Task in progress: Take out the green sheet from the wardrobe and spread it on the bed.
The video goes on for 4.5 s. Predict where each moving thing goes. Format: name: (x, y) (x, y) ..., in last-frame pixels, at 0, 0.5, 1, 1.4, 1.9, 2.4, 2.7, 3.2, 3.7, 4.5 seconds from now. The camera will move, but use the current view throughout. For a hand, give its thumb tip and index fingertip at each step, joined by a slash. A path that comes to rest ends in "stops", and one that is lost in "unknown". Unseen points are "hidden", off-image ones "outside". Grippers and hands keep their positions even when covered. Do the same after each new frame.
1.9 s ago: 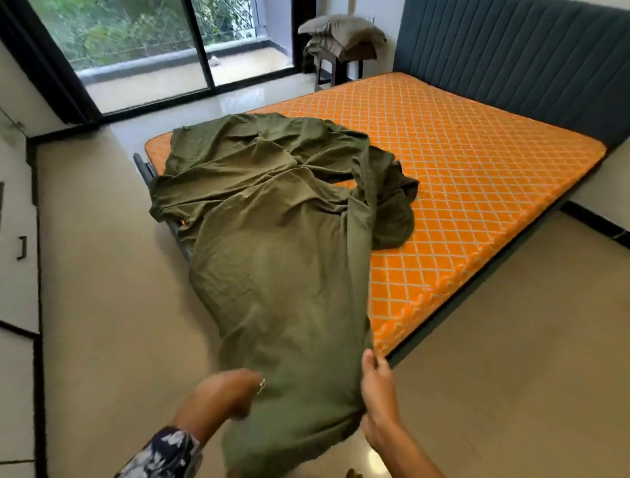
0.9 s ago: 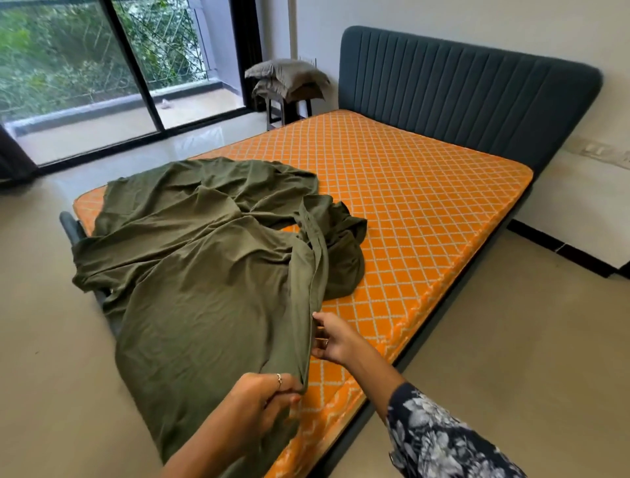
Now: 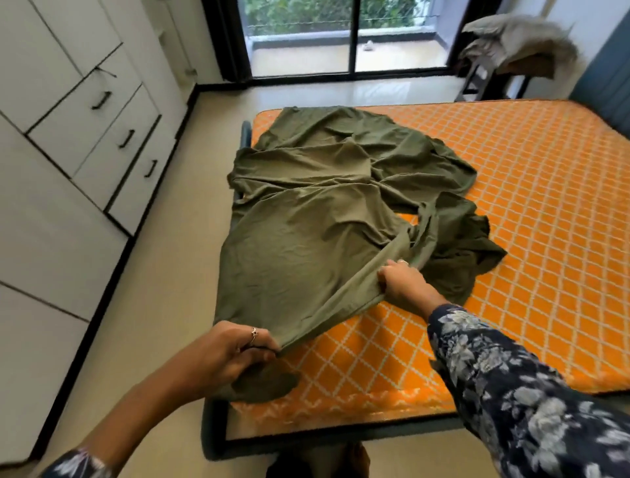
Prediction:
olive green bed sheet: (330, 217) (344, 220) (375, 225) (368, 258) (396, 279) (408, 229) (393, 217) (429, 158) (499, 243) (576, 249)
left hand: (282, 355)/(288, 359) (211, 383)/(221, 378) (230, 354)/(237, 349) (245, 432)/(240, 406) (493, 379)/(509, 385) (573, 358)/(566, 343) (516, 353)/(508, 343) (518, 347)/(513, 334) (561, 432)/(570, 426) outside
right hand: (384, 281)/(380, 279) (470, 276)/(466, 277) (525, 308)/(520, 299) (567, 354)/(554, 354) (526, 427)/(518, 411) (513, 324)/(495, 316) (479, 270)/(471, 268) (590, 107)/(575, 102) outside outside

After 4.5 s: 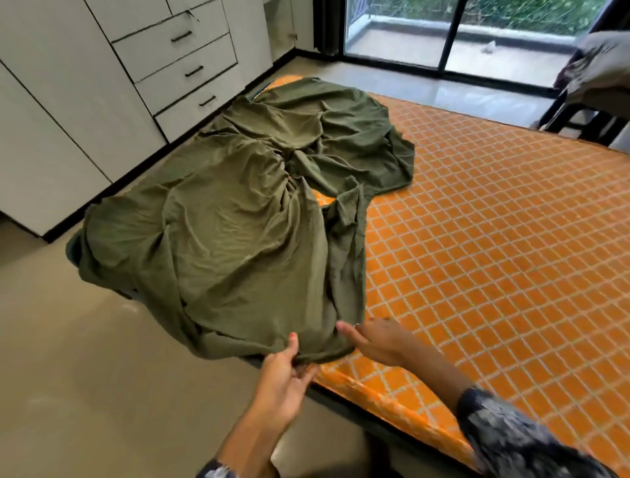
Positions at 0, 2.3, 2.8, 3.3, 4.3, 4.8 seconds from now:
olive green bed sheet: (261, 207) (354, 257) (357, 284) (383, 263) (326, 183) (322, 183)
left hand: (299, 334)/(309, 331) (365, 406)/(371, 402) outside (443, 458)/(444, 472) (380, 222)/(365, 218) (322, 212)/(326, 208)
right hand: (339, 326)/(361, 351) outside outside (612, 450)/(613, 454) (388, 248)/(392, 239) (374, 249)/(374, 252)

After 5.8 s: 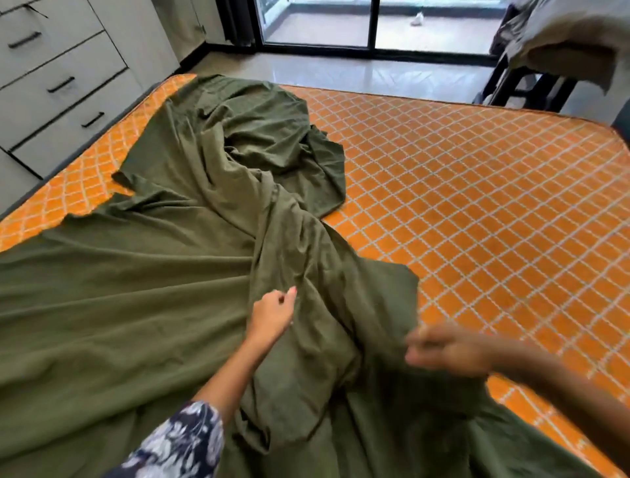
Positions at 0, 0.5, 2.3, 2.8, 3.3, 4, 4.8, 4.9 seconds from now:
olive green bed sheet: (241, 281) (222, 271) (276, 230) (336, 271) (430, 328) (440, 413) outside outside
left hand: (296, 285)/(295, 310) (327, 311)/(329, 312) (300, 311)/(289, 306) (412, 318)/(405, 317) (465, 436)/(440, 404) (462, 445)/(457, 450) outside outside
right hand: (398, 359)/(395, 365) (325, 311)/(336, 321) (414, 285)/(441, 310) (581, 308)/(591, 327) outside outside unknown

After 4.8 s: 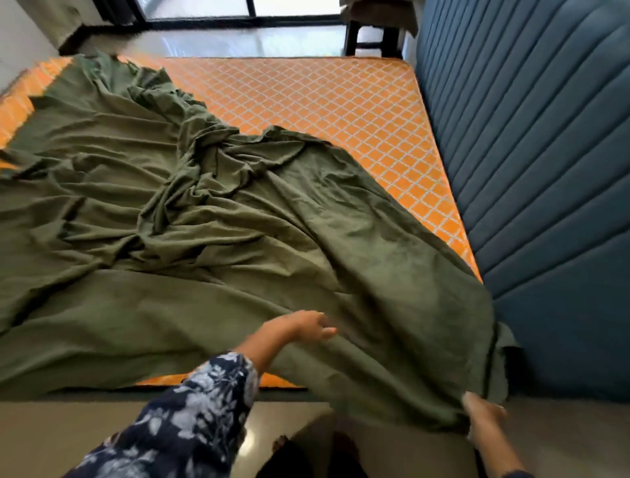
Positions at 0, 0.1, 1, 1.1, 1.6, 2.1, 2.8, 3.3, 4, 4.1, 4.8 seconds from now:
olive green bed sheet: (209, 234) (212, 236) (127, 163) stops
left hand: (336, 329)/(327, 330) (297, 328)/(290, 323) outside outside outside outside outside outside outside outside outside

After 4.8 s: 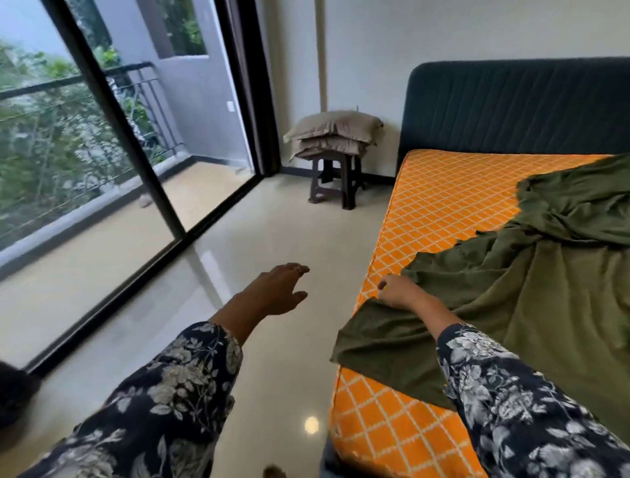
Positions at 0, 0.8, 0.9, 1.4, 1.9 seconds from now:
left hand: (305, 290)/(308, 262) (325, 174)/(338, 167) (334, 172)/(345, 164) (416, 157)/(427, 156) (496, 170)/(501, 175)
right hand: (382, 293)/(380, 294) (389, 209)/(393, 215) (391, 206)/(394, 213) (468, 197)/(467, 205) (504, 195)/(508, 200)

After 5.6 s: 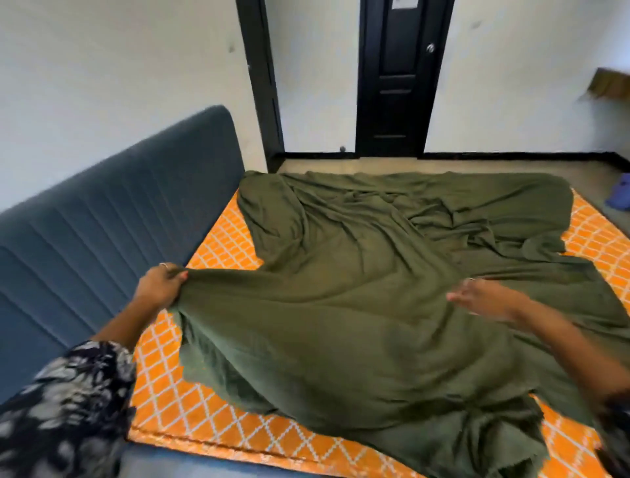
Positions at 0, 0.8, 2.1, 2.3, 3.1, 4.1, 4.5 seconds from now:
olive green bed sheet: hidden (304, 226) (159, 324) (161, 335) (221, 267) (269, 252) (285, 248)

